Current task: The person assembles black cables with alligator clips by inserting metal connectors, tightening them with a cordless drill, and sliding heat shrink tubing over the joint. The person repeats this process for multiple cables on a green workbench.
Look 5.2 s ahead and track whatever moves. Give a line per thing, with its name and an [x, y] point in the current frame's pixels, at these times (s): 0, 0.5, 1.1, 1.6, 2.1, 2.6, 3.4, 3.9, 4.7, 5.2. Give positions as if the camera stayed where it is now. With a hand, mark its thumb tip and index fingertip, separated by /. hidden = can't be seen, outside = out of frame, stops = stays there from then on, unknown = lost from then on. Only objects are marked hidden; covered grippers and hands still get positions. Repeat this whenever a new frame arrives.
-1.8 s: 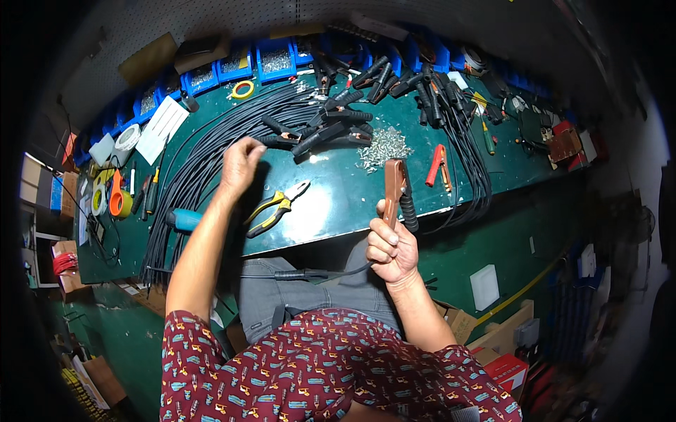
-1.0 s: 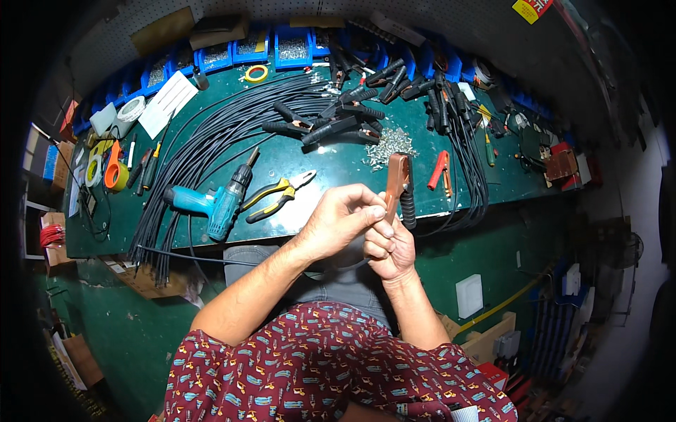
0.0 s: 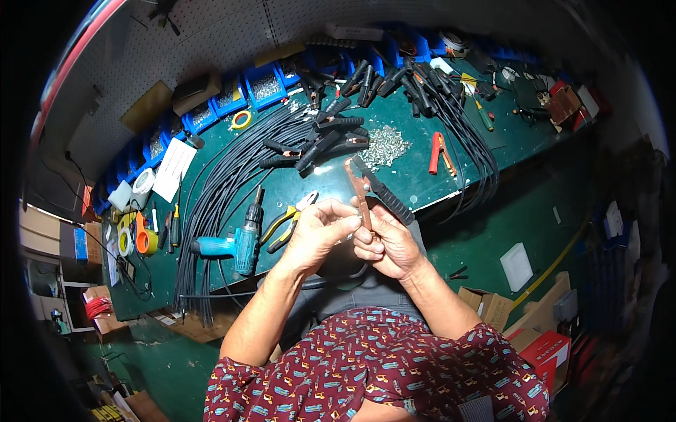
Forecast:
copper alligator clamp with black grip: [370, 190] [368, 192] [359, 196] [355, 196] [350, 200] [355, 190] [372, 182] [374, 185] [370, 190] [367, 192]
black cable: [317, 285] [310, 285] [305, 286] [301, 286] [246, 296] [273, 293] [300, 289] stops
teal cordless drill: [244, 244] [244, 244] [244, 244] [244, 244] [244, 244] [236, 241] [267, 262] stops
left hand: [356, 220]/[355, 218] [354, 219]/[355, 219] [351, 228]/[352, 223] [346, 227]/[348, 226] [341, 231]/[343, 227] [257, 241]/[260, 217] [289, 282]/[292, 266] [283, 278]/[302, 276] [276, 274]/[296, 283] [280, 276]/[296, 285]
right hand: [372, 210]/[353, 202] [372, 212]/[355, 214] [364, 217]/[349, 226] [363, 216]/[346, 222] [356, 221]/[339, 225] [361, 213]/[341, 209] [379, 206]/[358, 197] [379, 207]/[359, 201] [377, 213]/[355, 209] [374, 214]/[351, 211]

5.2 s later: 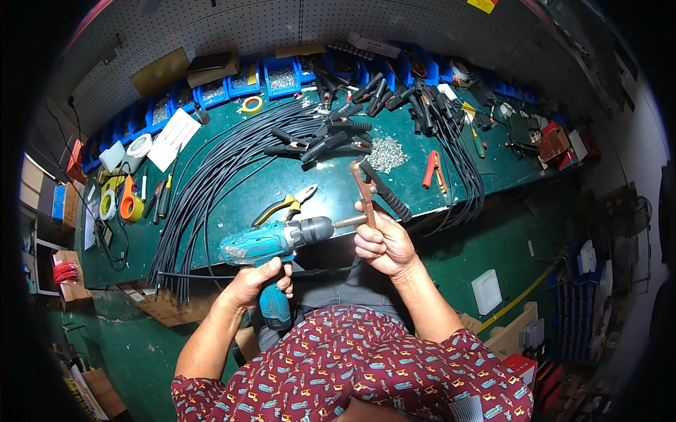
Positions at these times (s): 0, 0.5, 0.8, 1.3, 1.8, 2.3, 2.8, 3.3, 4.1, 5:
copper alligator clamp with black grip: [373, 190] [377, 195] [376, 204] [411, 175] [406, 193] [410, 185] [405, 176] [400, 180] [390, 185] [382, 195]
black cable: [297, 274] [300, 271] [298, 272] [287, 275] [280, 275] [287, 273] [337, 260] [251, 276] [243, 276] [240, 276]
teal cordless drill: [267, 243] [271, 243] [270, 245] [250, 232] [243, 212] stops
yellow and black pliers: [289, 204] [289, 204] [289, 204] [289, 204] [289, 204] [289, 203] [334, 220] [353, 234] [350, 239] [349, 248]
left hand: [276, 258]/[288, 271] [271, 259]/[293, 275] [269, 263]/[287, 275] [259, 249]/[276, 254] [225, 228]/[229, 201] [287, 220]/[277, 216] [338, 244]/[341, 244] [350, 264]/[356, 244] [343, 270]/[353, 244] [334, 281]/[349, 263]
right hand: [376, 211]/[355, 205] [380, 217]/[360, 201] [377, 223]/[354, 211] [407, 192]/[390, 184] [397, 205]/[391, 205] [404, 191]/[408, 177] [411, 182]/[412, 156] [400, 188]/[405, 155] [403, 182]/[393, 157] [387, 181]/[375, 181]

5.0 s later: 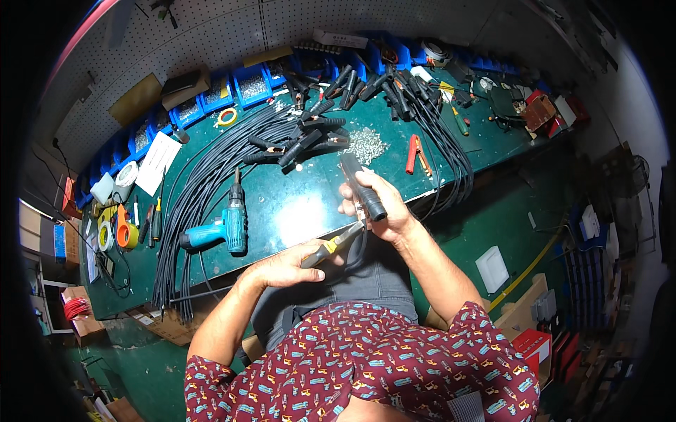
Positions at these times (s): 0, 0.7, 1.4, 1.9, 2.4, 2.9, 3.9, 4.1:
copper alligator clamp with black grip: [359, 188] [362, 193] [357, 195] [350, 201] [355, 192] stops
black cable: [230, 287] [229, 289] [229, 288] [223, 290] [234, 287] [237, 286] [244, 285] [250, 282]
yellow and black pliers: [331, 246] [329, 250] [331, 254] [325, 255] [319, 248] [317, 247] [319, 255] [317, 248]
left hand: [324, 280]/[339, 260] [325, 280]/[335, 263] [321, 286]/[334, 273] [313, 278]/[317, 271] [311, 282]/[315, 253] [313, 281]/[314, 255] [318, 283]/[322, 263] [315, 282]/[315, 254]
right hand: [361, 174]/[351, 175] [364, 176]/[347, 180] [361, 180]/[342, 183] [342, 196]/[335, 188] [348, 182]/[349, 175] [343, 184]/[353, 178] stops

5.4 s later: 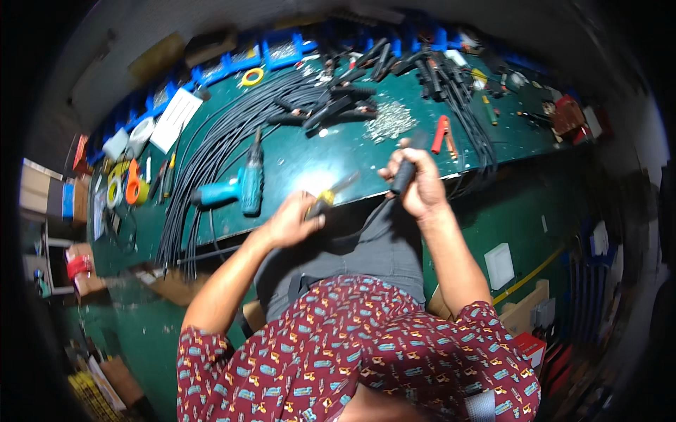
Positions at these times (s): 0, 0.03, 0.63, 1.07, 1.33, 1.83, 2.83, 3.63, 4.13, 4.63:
copper alligator clamp with black grip: [408, 166] [414, 168] [464, 163] [480, 164] [468, 166] [441, 168] [428, 186] [418, 206] [421, 233] [415, 219]
black cable: [322, 237] [317, 240] [305, 232] [315, 239] [326, 235] [271, 252] stops
black ribbed handle sleeve: [338, 237] [338, 237] [338, 237] [349, 230] [379, 199] [398, 195] [407, 183] [411, 206] [411, 234] hidden
yellow and black pliers: [325, 198] [320, 189] [301, 162] stops
left hand: [323, 221]/[321, 207] [318, 212]/[313, 198] [320, 245]/[319, 221] [350, 243]/[347, 226] [383, 227]/[383, 217] [410, 209]/[404, 195] [402, 194]/[409, 202] [402, 224]/[397, 210] [406, 243]/[399, 230] [411, 228]/[406, 216]
right hand: [407, 152]/[401, 142] [412, 151]/[405, 141] [475, 137]/[458, 126] [493, 147]/[486, 122] [479, 150]/[468, 126] [446, 156]/[449, 130] [441, 156]/[424, 144] [441, 155]/[423, 170] [435, 157]/[403, 199] [445, 158]/[416, 200]

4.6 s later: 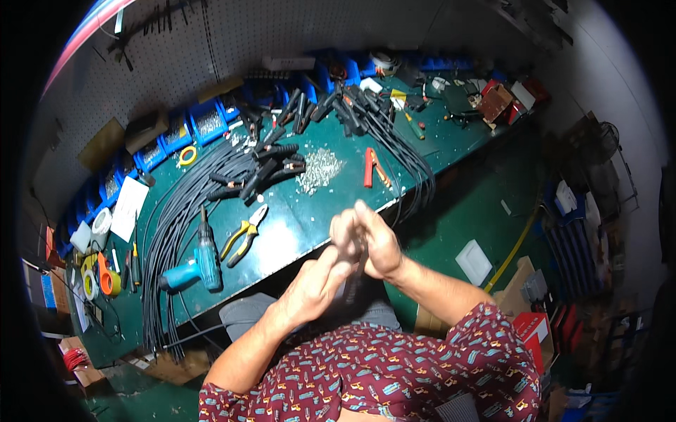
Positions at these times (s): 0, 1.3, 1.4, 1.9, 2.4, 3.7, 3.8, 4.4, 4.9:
copper alligator clamp with black grip: [355, 258] [332, 128] [353, 88] [351, 85] hidden hidden hidden hidden hidden
black cable: [238, 323] [415, 185] [437, 157] [402, 150] hidden hidden hidden hidden hidden
black cable: hidden hidden hidden hidden hidden [158, 229] [148, 232] [190, 271] [212, 275]
copper alligator clamp with black grip: hidden hidden hidden hidden hidden [282, 113] [294, 119] [265, 216] [270, 234]
black ribbed handle sleeve: hidden hidden hidden hidden hidden [302, 123] [312, 124] [288, 226] [286, 249]
left hand: [352, 268]/[346, 258] [343, 128]/[346, 137] [346, 83]/[355, 94] [284, 222]/[280, 212] [192, 194]/[188, 185] [201, 179]/[193, 179] [188, 168]/[183, 170] [238, 226]/[245, 219] [271, 242]/[271, 227]
right hand: [363, 197]/[348, 242] [476, 186]/[474, 184] [480, 176]/[478, 173] [420, 187]/[423, 178] [408, 196]/[408, 188] [299, 128]/[302, 116] [306, 128]/[309, 118] [284, 218]/[278, 215] [284, 218]/[274, 238]

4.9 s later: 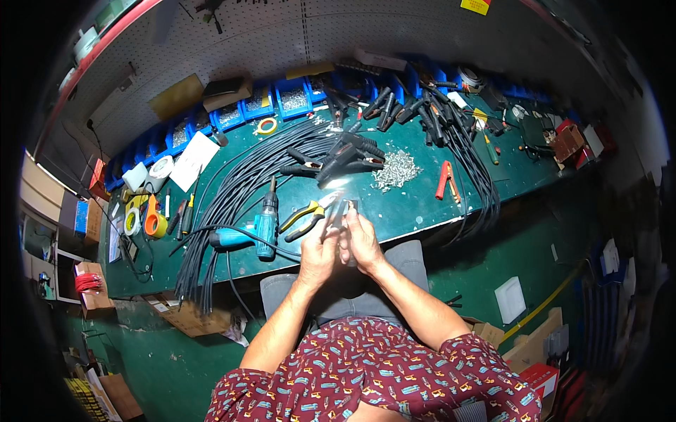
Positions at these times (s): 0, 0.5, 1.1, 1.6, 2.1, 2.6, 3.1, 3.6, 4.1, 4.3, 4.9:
black cable: [269, 245] [273, 247] [259, 241] [261, 253] [268, 267] [268, 270] [270, 269] [267, 274] [264, 273] [259, 277] [257, 277]
copper alligator clamp with black grip: [342, 220] [339, 212] [317, 173] [345, 196] [345, 196] [345, 196] [345, 196] [345, 196] [345, 196] [346, 196] [361, 199]
black ribbed handle sleeve: [350, 238] [347, 230] [334, 248] [394, 207] [401, 194] [406, 198] [356, 228] [348, 248] [299, 271] [281, 280] [281, 280]
left hand: [337, 228]/[341, 215] [332, 212]/[331, 197] [305, 169]/[313, 174] [329, 198]/[328, 195] [346, 251]/[341, 250] [349, 247]/[343, 242] [347, 245]/[340, 237] [347, 261]/[336, 253] [342, 241]/[348, 240] [326, 228]/[334, 233] [331, 227]/[332, 212]
right hand: [356, 209]/[340, 225] [356, 205]/[340, 219] [335, 250]/[323, 256] [407, 194]/[389, 189] [415, 182]/[401, 175] [421, 186]/[403, 179] [383, 209]/[396, 193] [375, 220]/[378, 218] [359, 222]/[360, 217] [353, 201]/[362, 197] [365, 201]/[362, 194]

